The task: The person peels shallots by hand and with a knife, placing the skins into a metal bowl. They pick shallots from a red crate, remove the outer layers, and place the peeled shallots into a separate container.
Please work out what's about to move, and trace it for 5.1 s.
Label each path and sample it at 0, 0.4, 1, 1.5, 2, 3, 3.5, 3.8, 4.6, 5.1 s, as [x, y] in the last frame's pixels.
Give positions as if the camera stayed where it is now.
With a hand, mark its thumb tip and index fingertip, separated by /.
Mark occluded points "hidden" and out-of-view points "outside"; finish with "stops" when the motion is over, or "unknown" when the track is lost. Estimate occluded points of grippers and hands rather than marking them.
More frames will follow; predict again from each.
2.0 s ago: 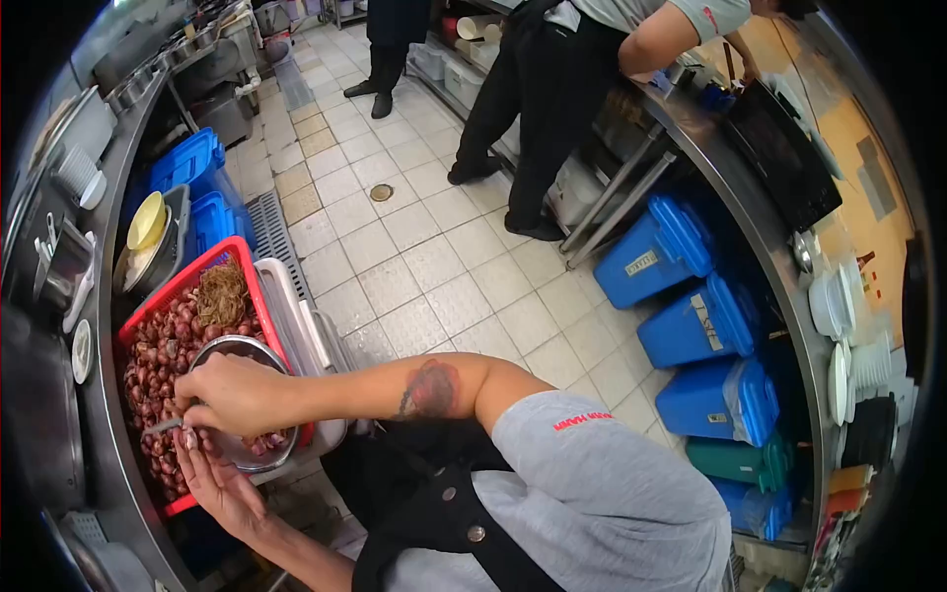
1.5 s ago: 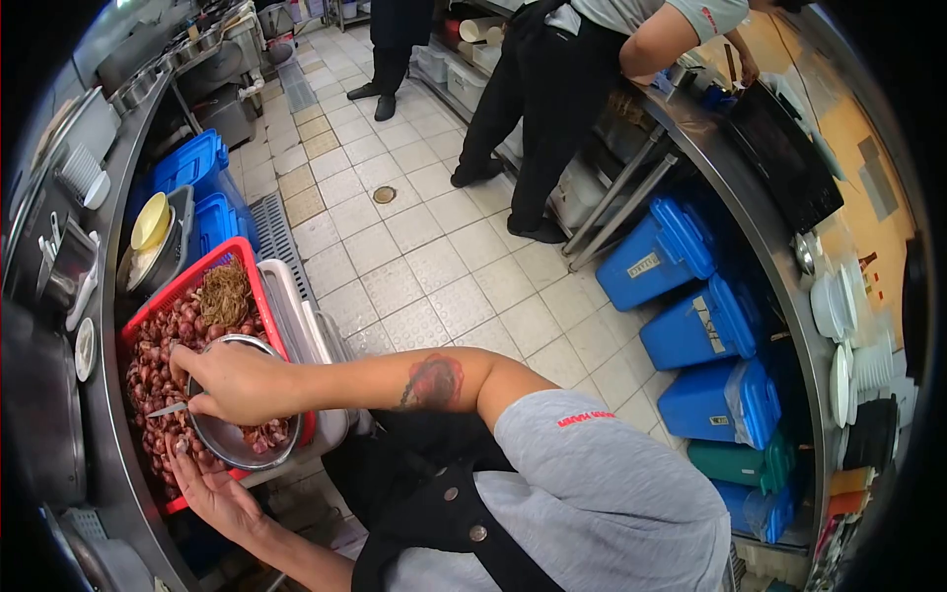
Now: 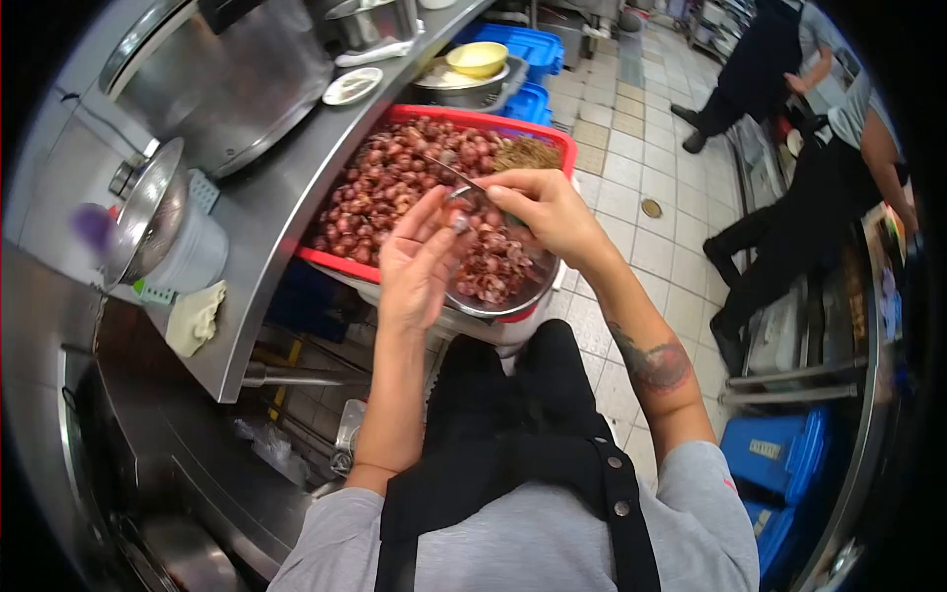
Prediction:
paring knife with dark green handle: [471, 182] [458, 196] [488, 154] [503, 165] stops
paring knife with lime green handle: hidden hidden [880, 160] [880, 160] [880, 160] [776, 190] [601, 329] [489, 251] [488, 275] [503, 259]
small pale shallot piece: [459, 222] [435, 217] hidden hidden hidden hidden hidden hidden hidden hidden
shallot: hidden hidden hidden hidden hidden [393, 212] [390, 215] [452, 233] [475, 255] [484, 247]
left hand: [450, 225]/[445, 190] [424, 222]/[422, 201] [404, 219]/[393, 196] [404, 216]/[394, 206] [400, 217]/[395, 211] [399, 221]/[391, 211] [382, 231]/[383, 211] [447, 247]/[453, 226] [490, 275]/[480, 240] [490, 259]/[491, 232]
right hand: [490, 193]/[474, 191] [494, 214]/[478, 194] [507, 164]/[484, 150] [546, 139]/[546, 131] [787, 181]/[794, 174] [769, 179]/[768, 167] [647, 257]/[646, 226] [520, 271]/[508, 246] [499, 286]/[493, 263] [518, 256]/[503, 248]

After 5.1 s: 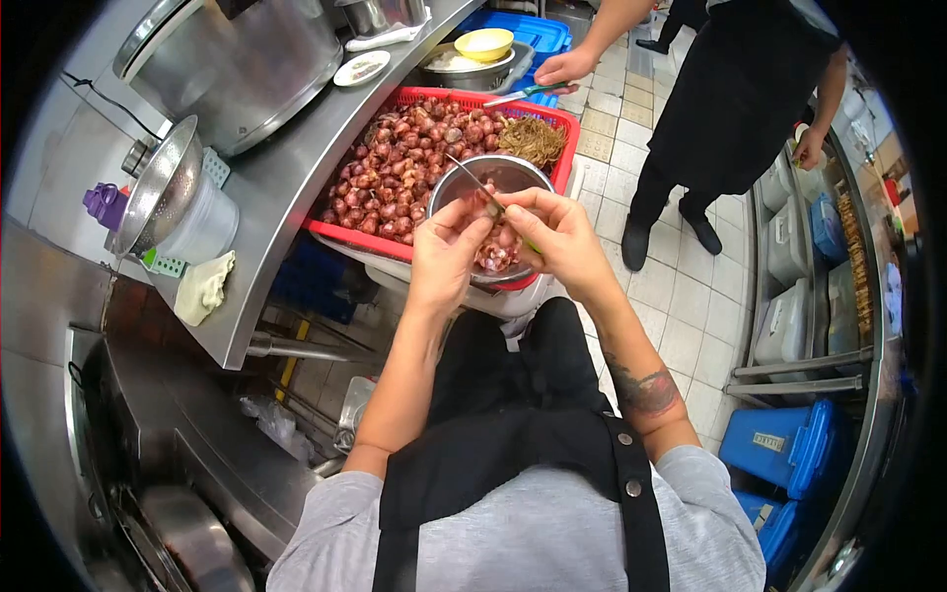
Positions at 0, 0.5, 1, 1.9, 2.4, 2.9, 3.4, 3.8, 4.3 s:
paring knife with lime green handle: [496, 204] [513, 168] [494, 200] [512, 175] [501, 176] [508, 182] [524, 172] [507, 186] [517, 168]
shallot: [482, 206] [489, 196] [477, 196] [489, 189] [484, 179] stops
left hand: [488, 217]/[490, 192] [490, 201]/[487, 176] [483, 202]/[482, 177] [493, 193]/[489, 173] [492, 189]/[487, 166] stops
right hand: [515, 211]/[500, 205] [521, 187]/[514, 179] [505, 215]/[496, 192] [524, 184]/[504, 167] [512, 197]/[501, 168] [512, 204]/[501, 162] [529, 190]/[518, 173] [517, 205]/[506, 177] [525, 179]/[515, 155]

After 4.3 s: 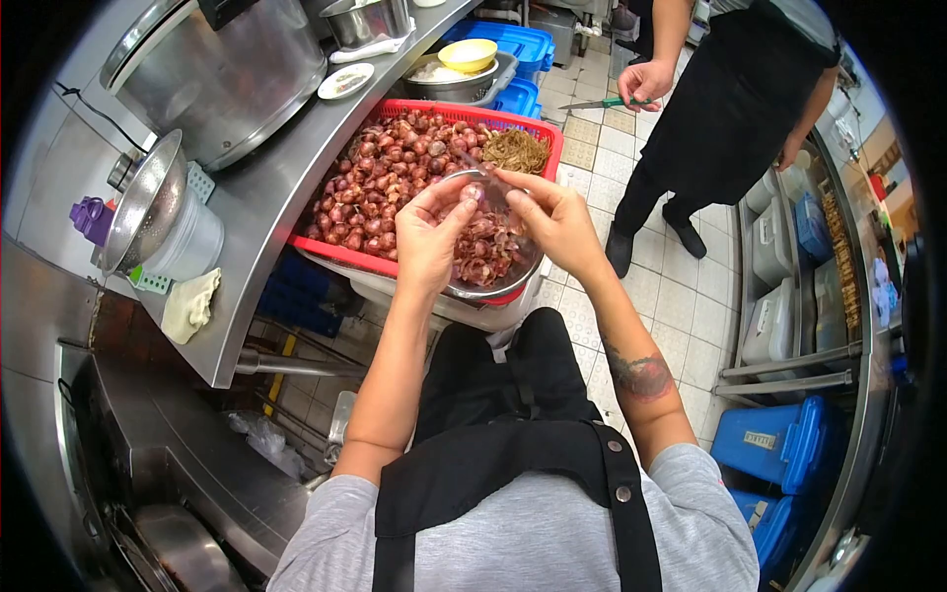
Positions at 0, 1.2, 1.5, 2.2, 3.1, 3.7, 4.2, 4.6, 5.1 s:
paring knife with lime green handle: [503, 189] [486, 200] [514, 189] [502, 191] [510, 201] [503, 184] [491, 200] [484, 204] [494, 209]
shallot: [471, 194] [470, 197] [479, 198] [477, 205] [460, 208] [458, 209] [440, 211] stops
left hand: [474, 200]/[471, 178] [476, 204]/[472, 182] [484, 209]/[477, 179] [480, 213]/[468, 174] [466, 219]/[451, 181] [457, 220]/[453, 185] [424, 213]/[436, 191] stops
right hand: [510, 195]/[500, 170] [500, 213]/[488, 185] [520, 193]/[506, 178] [511, 197]/[492, 187] [510, 208]/[502, 187] [515, 201]/[500, 189] [502, 214]/[492, 188] [498, 217]/[481, 191] [504, 218]/[501, 200]

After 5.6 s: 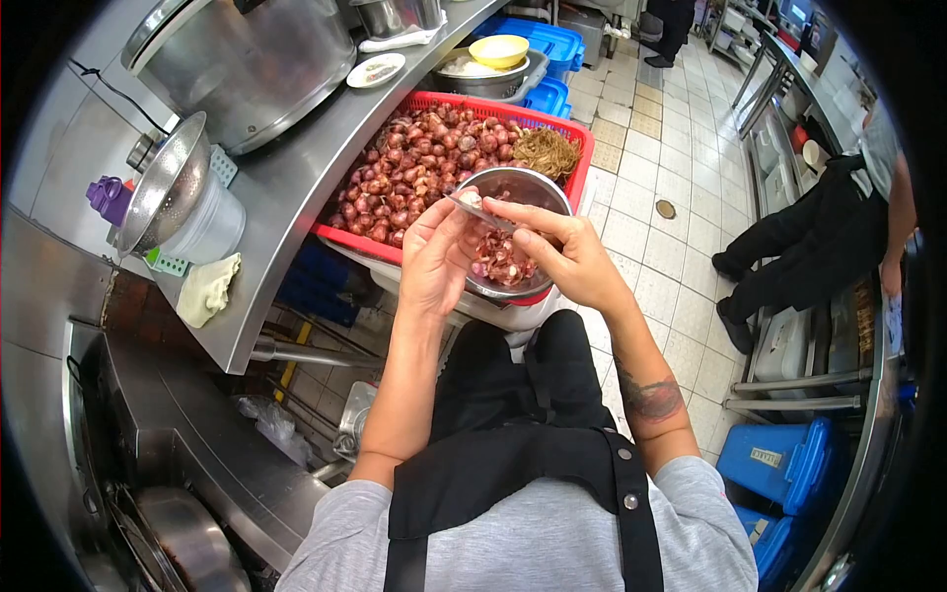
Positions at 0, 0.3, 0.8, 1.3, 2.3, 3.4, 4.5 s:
paring knife with lime green handle: [507, 225] [505, 231] [514, 240] [515, 248] [522, 267] [529, 279] [512, 266]
shallot: [469, 200] [470, 205] [475, 215] [480, 222] [495, 241] [497, 248] [483, 240]
left hand: [461, 209]/[470, 189] [461, 214]/[470, 190] [474, 224]/[470, 192] [479, 238]/[464, 197] [476, 254]/[481, 219] [485, 259]/[487, 227] [474, 254]/[467, 226]
right hand: [519, 236]/[495, 207] [519, 243]/[494, 206] [525, 252]/[499, 213] [523, 261]/[503, 220] [524, 282]/[505, 227] [540, 295]/[517, 242] [521, 281]/[503, 238]

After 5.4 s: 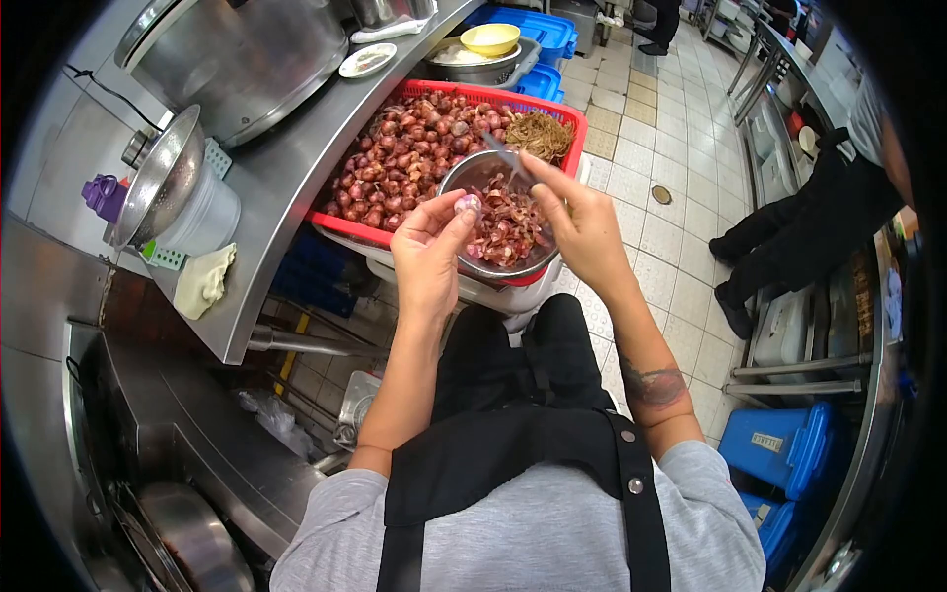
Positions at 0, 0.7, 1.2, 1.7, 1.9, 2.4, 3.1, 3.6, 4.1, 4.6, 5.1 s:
paring knife with dark green handle: hidden hidden hidden hidden hidden hidden [886, 172] [886, 172] [884, 294] [653, 302] [623, 290]
paring knife with lime green handle: [524, 173] [498, 221] [573, 190] [683, 198] [783, 261] [821, 386] [879, 337] [898, 311] hidden hidden hidden
shallot: [468, 206] [469, 209] [219, 134] hidden hidden hidden hidden hidden hidden hidden hidden
left hand: [469, 214]/[461, 193] [473, 216]/[460, 192] [221, 136]/[211, 128] [143, 162]/[132, 158] [144, 164]/[134, 161] [139, 167]/[133, 162] [136, 188]/[123, 177] [143, 192]/[133, 174] [232, 170]/[232, 144] [605, 325]/[613, 282] [569, 319]/[582, 290]
right hand: [536, 192]/[527, 155] [510, 233]/[489, 198] [583, 164]/[538, 161] [663, 198]/[666, 187] [771, 259]/[774, 255] [815, 403]/[815, 396] [884, 332]/[887, 335] unknown

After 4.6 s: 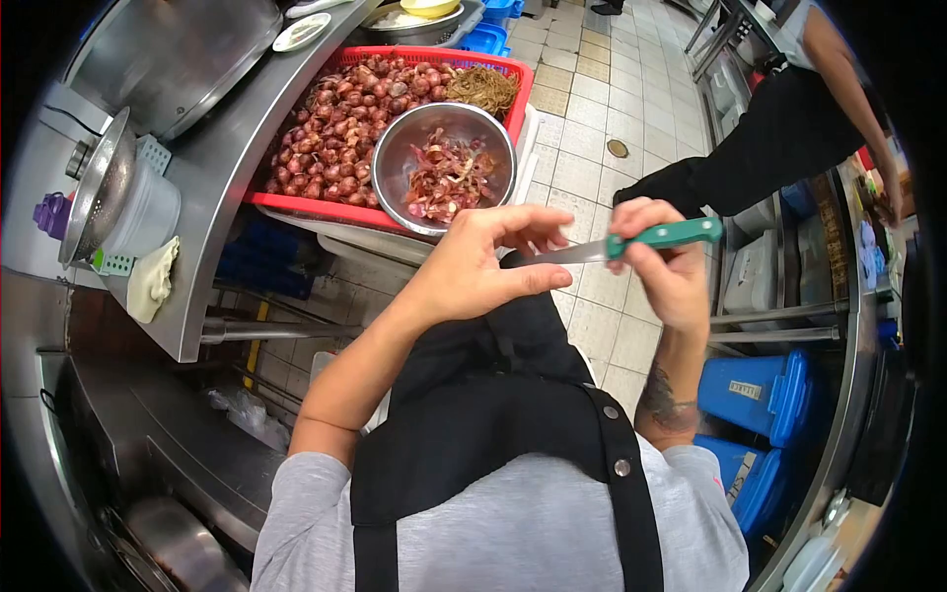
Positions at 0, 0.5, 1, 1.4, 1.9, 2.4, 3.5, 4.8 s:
paring knife with dark green handle: [613, 247] [578, 236] [507, 198] [530, 112] [508, 92] [483, 119] [437, 150] [426, 154]
shallot: hidden hidden hidden hidden hidden [334, 123] [406, 122] [416, 141]
left hand: [559, 272]/[565, 225] [519, 269]/[531, 236] [430, 189]/[454, 156] [547, 427]/[626, 378] [455, 327]/[504, 309] [342, 132]/[344, 119] [429, 131]/[417, 111] [405, 150]/[407, 135]
right hand: [629, 250]/[626, 232] [598, 238]/[594, 221] [546, 209]/[514, 183] [509, 151]/[492, 106] [474, 93]/[475, 93] [493, 111]/[478, 96] [461, 139]/[440, 109] [448, 150]/[434, 122]

